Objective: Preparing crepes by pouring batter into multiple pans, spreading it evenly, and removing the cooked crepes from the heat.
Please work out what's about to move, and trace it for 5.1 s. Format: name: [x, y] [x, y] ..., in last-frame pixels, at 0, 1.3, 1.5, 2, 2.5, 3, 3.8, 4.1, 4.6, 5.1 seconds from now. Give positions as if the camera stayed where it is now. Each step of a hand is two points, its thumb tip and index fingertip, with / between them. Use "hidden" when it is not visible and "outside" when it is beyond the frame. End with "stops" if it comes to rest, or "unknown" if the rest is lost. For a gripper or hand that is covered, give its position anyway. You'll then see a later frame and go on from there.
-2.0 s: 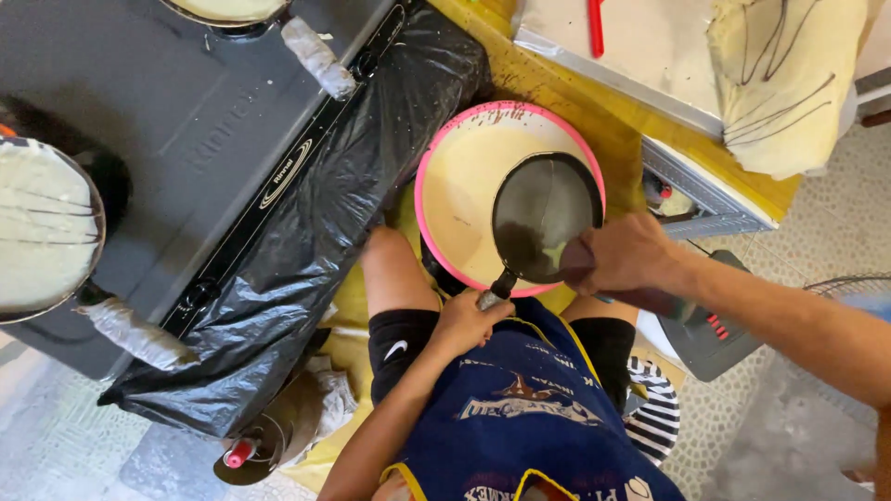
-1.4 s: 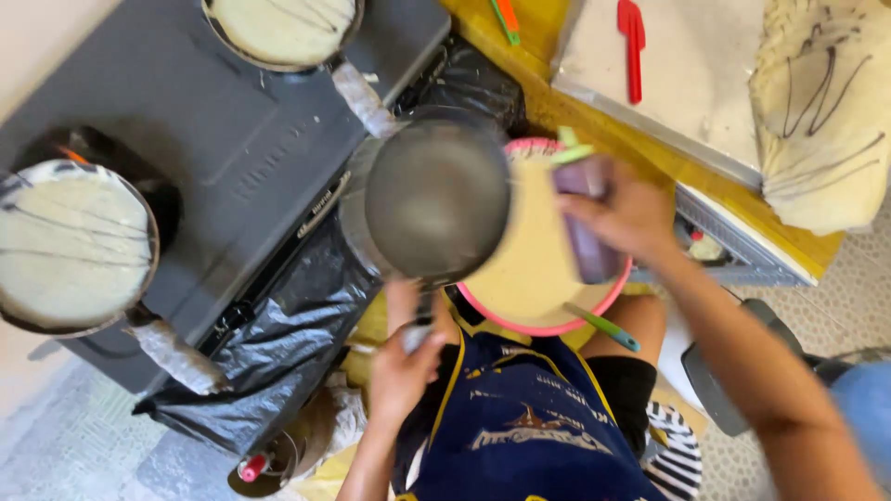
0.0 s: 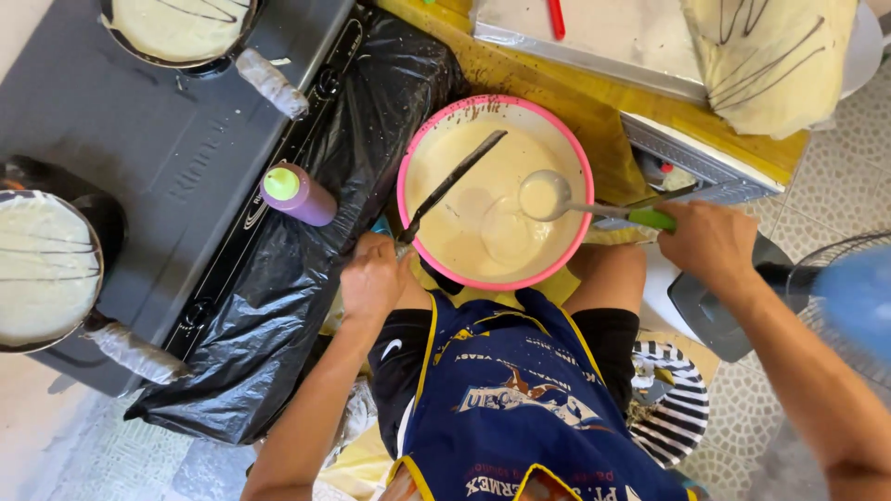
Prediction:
black frying pan with wrapped handle: [457, 177] [462, 114] [512, 172] [533, 189] [534, 193] [527, 202] [498, 197] [506, 181] [466, 169] outside
black frying pan with wrapped handle: [181, 24] [181, 24] [181, 24] [181, 24] [181, 24] [181, 24] [181, 24] [181, 24] [181, 24] outside
ladle with green handle: [592, 209] [531, 176] [559, 171] [600, 171] [598, 166] [559, 186] [551, 257] [537, 263] [565, 273] [565, 273]
left hand: [415, 254]/[387, 259] [468, 222]/[473, 241] [481, 225]/[477, 250] [490, 281]/[474, 291] [485, 285]/[477, 297] [480, 279]/[468, 291] [417, 274]/[413, 259] [425, 267]/[421, 256] [459, 263]/[446, 278] [296, 70]/[311, 88]
right hand: [667, 233]/[659, 214] [617, 234]/[606, 204] [621, 240]/[623, 200] [653, 244]/[659, 209] [649, 236]/[660, 203] [606, 246]/[614, 219] [584, 281]/[571, 266] [567, 283]/[560, 265] [319, 107]/[329, 93] [394, 13]/[364, 25]

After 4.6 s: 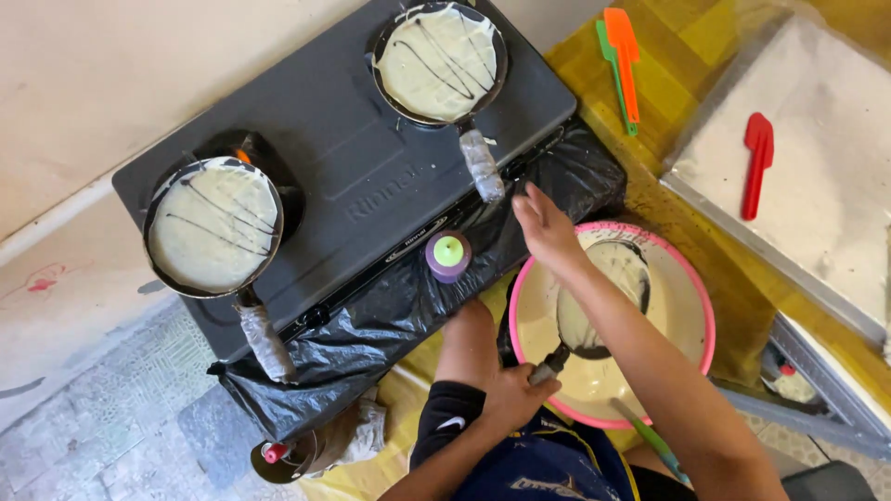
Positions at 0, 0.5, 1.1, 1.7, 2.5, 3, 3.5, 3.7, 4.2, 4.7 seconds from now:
black frying pan with wrapped handle: [603, 296] [462, 67] [448, 73] [438, 86] stops
black frying pan with wrapped handle: [439, 64] [581, 20] outside outside [266, 236] [558, 324] [667, 386] [664, 376] [429, 256] [467, 278]
purple squeeze bottle with green cap: [448, 256] [448, 256] [448, 256] [448, 256] [451, 260] [682, 402] [761, 474] outside [584, 284] [538, 267]
ladle with green handle: [640, 429] [640, 429] [640, 429] [640, 429] [640, 429] [640, 429] [640, 429] [640, 429] [640, 429] [665, 422]
left hand: [558, 381]/[535, 384] [507, 162]/[510, 180] [450, 154]/[477, 161] [568, 336]/[589, 357] [364, 390]/[355, 387] [512, 423]/[494, 427] [595, 457]/[574, 451] [594, 453]/[572, 444] [438, 401]/[427, 410] [451, 424]/[427, 421]
right hand: [519, 207]/[523, 190] [648, 180]/[610, 174] outside outside [435, 293]/[474, 229] [631, 395]/[672, 341] [716, 476]/[753, 440] [709, 492]/[739, 449] [562, 293]/[604, 246] [537, 327]/[552, 292]

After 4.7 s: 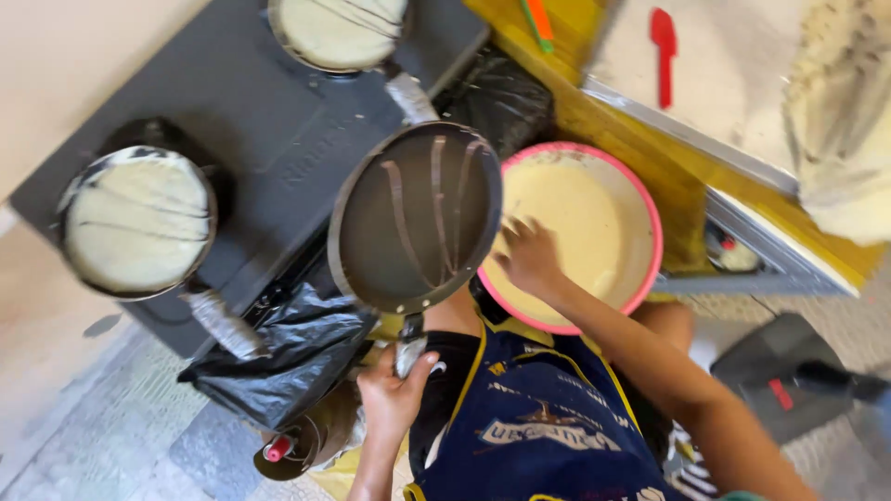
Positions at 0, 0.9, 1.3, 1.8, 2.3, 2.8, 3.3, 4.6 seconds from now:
black frying pan with wrapped handle: [416, 217] [544, 208] [552, 199] [540, 194] [601, 223] [632, 244] [580, 227] [565, 240]
purple squeeze bottle with green cap: [480, 188] [406, 181] stops
ladle with green handle: [640, 313] [667, 277] [635, 237] [643, 218] [654, 234] [703, 243] [692, 247] [626, 337]
left hand: [432, 356]/[409, 361] [491, 279]/[464, 276] [509, 259]/[496, 281] [512, 285]/[521, 304] [557, 266]/[550, 292] [563, 317]/[547, 329] [530, 303]/[503, 303] [530, 300]/[518, 305]
right hand: [497, 257]/[504, 221] [746, 326]/[737, 297] [706, 299]/[701, 266] [720, 286]/[709, 254] [712, 315]/[719, 275] [741, 326]/[753, 289] [730, 320]/[736, 296] [374, 335]/[378, 313]

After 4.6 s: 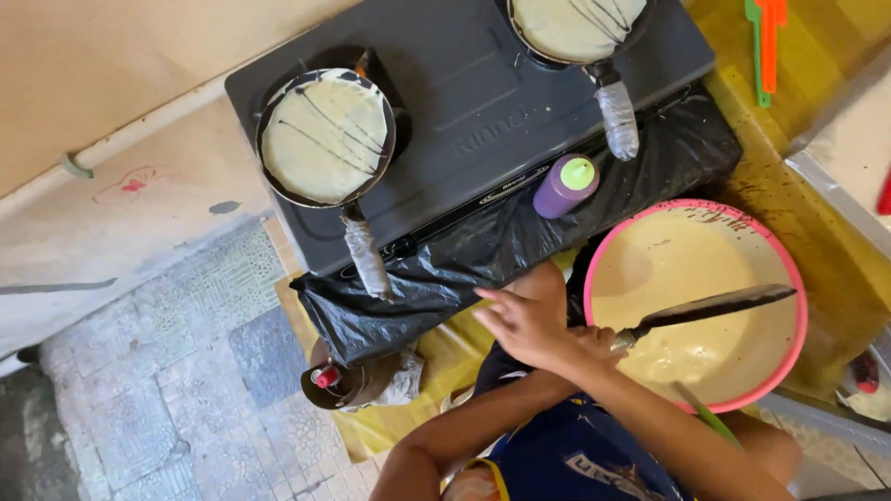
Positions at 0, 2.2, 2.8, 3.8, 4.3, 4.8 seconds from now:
black frying pan with wrapped handle: [713, 305] [344, 142] stops
black frying pan with wrapped handle: [324, 138] outside [505, 183] [753, 355] [749, 321] [492, 192]
purple squeeze bottle with green cap: [565, 186] [565, 186] hidden [838, 432] outside [611, 190]
right hand: [482, 316]/[487, 298] outside [600, 310]/[574, 329] [789, 426]/[828, 381] [833, 386]/outside [584, 209]/[617, 167]

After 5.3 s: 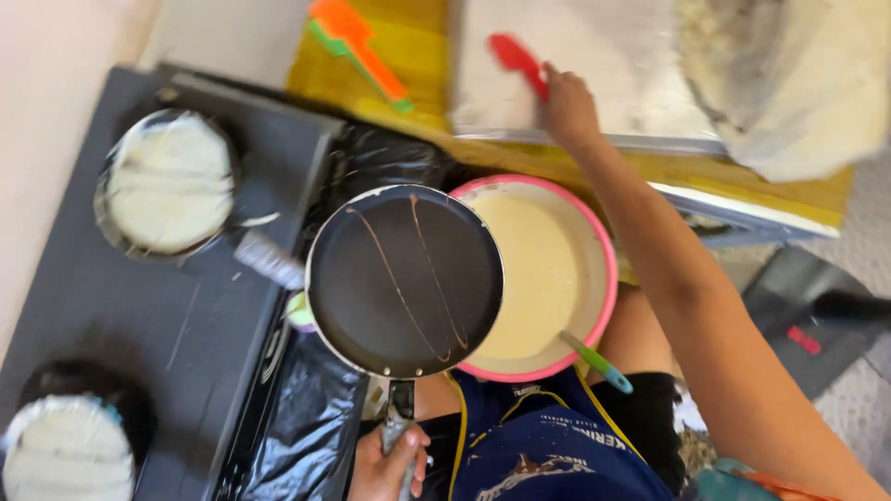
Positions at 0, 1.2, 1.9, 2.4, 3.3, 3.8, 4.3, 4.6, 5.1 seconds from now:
black frying pan with wrapped handle: [405, 281] [755, 387] [441, 333] [457, 322] [436, 291] [440, 255] [540, 335] [551, 327] [492, 309]
ladle with green handle: [592, 359] [592, 359] [592, 359] [617, 301] [551, 292] [548, 329] [583, 299] [624, 291] [618, 306]
red spatula: [522, 64] hidden [560, 57] stops
left hand: [414, 426]/[424, 442] [613, 484]/[589, 488] [464, 432]/[454, 446] [445, 409]/[424, 422] [440, 363]/[445, 380] [490, 355]/[496, 365] [519, 389]/[509, 405] [522, 413]/[511, 425] [455, 394]/[433, 398]
right hand: [559, 105]/[549, 72] [721, 387]/[729, 360] [585, 310]/[587, 306] [667, 313]/[660, 309] [654, 341]/[639, 315] [661, 384]/[641, 361] [661, 364]/[660, 330] [697, 369]/[701, 336] [683, 360]/[682, 331]

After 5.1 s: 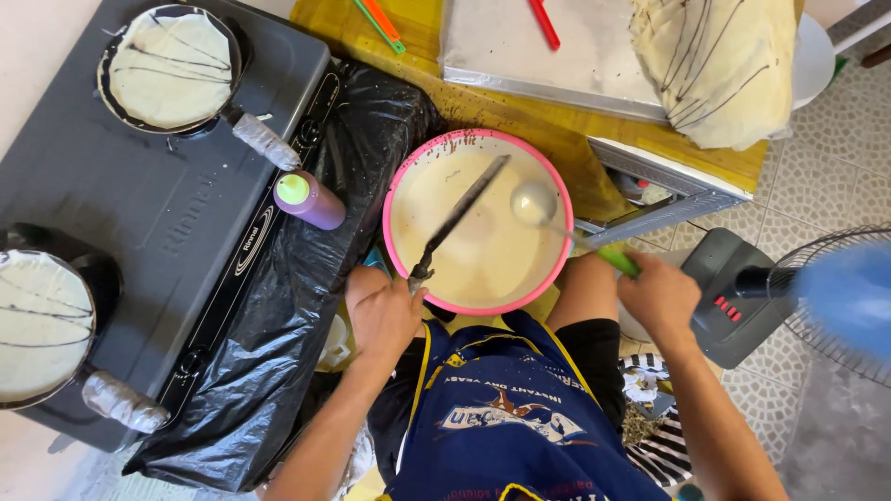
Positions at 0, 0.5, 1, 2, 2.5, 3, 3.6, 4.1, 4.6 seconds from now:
black frying pan with wrapped handle: [170, 70] [170, 70] [170, 70] outside [671, 70] [750, 20] [269, 154] [186, 284] [483, 230]
black frying pan with wrapped handle: [465, 205] [482, 232] [469, 202] [160, 55] [167, 77] stops
purple squeeze bottle with green cap: [309, 200] [309, 200] [309, 200] [309, 200] [309, 200] [309, 200] [319, 193] [328, 186] [546, 214]
ladle with green handle: [574, 237] [536, 288] [552, 290] stops
left hand: [424, 291]/[403, 297] [412, 304]/[413, 309] [436, 282]/[422, 293] [213, 139]/[235, 163] [180, 187]/[225, 231] [425, 343]/[413, 379] [432, 287]/[417, 256] [293, 392]/[295, 403] [462, 322]/[454, 340]
right hand: [625, 280]/[627, 258] [558, 303]/[550, 290] [450, 249]/[460, 249] [487, 70]/[445, 61] [690, 209]/[663, 183] [734, 158]/[771, 117] [420, 241]/[389, 286] [310, 203]/[328, 156] [528, 230]/[542, 189]

